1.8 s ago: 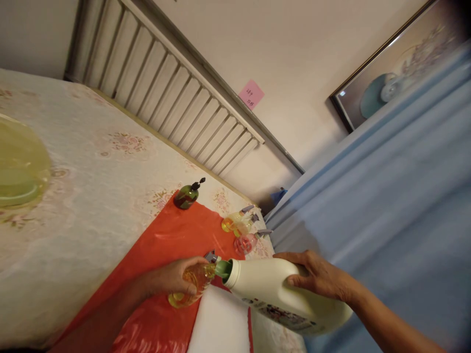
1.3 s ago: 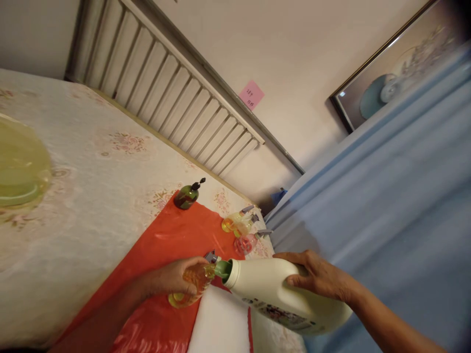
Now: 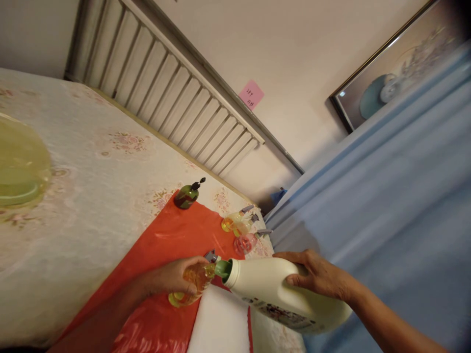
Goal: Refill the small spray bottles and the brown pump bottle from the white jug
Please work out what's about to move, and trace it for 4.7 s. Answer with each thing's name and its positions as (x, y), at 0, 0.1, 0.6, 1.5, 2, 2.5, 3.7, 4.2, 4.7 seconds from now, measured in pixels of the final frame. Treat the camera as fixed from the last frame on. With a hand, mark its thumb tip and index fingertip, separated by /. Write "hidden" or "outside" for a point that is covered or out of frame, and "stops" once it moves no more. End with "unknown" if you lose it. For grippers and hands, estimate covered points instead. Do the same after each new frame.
white detergent jug: (283, 293) (283, 293) (283, 293) (283, 293) (283, 293) (272, 297) (194, 219) (186, 220) (186, 220)
right hand: (284, 282)/(270, 265) (285, 283)/(270, 265) (285, 281)/(271, 264) (284, 281)/(270, 264) (284, 282)/(271, 263) (284, 289)/(268, 269) (220, 232)/(218, 221) (219, 238)/(218, 227) (219, 262)/(215, 261)

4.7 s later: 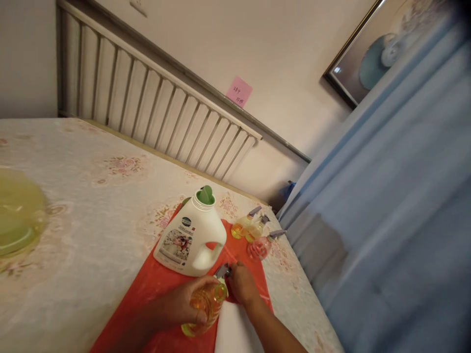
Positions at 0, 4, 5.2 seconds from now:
grey trigger spray head: (223, 273) outside outside
right hand: (233, 276)/(228, 274) outside outside

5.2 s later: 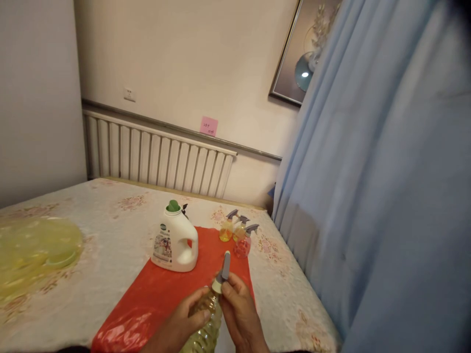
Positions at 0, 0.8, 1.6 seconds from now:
ribbed yellow spray bottle: (205, 326) (200, 323) (199, 308)
grey trigger spray head: (224, 271) (221, 270) (212, 260)
left hand: (212, 310)/(219, 289) (208, 310)/(215, 286) (209, 292)/(203, 276)
right hand: (221, 284)/(218, 277) (218, 285)/(216, 276) (207, 300)/(212, 283)

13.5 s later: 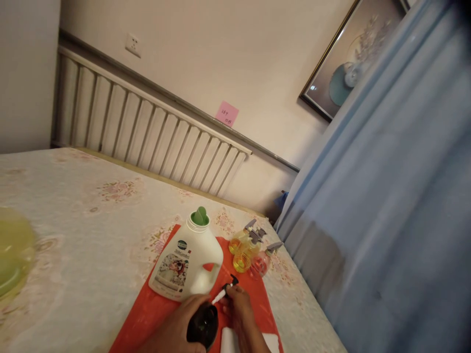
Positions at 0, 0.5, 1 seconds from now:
black pump head with tube: (227, 288) (219, 296) (219, 296)
right hand: (225, 283)/(227, 290) (228, 279)/(229, 276) (210, 269)/(210, 265)

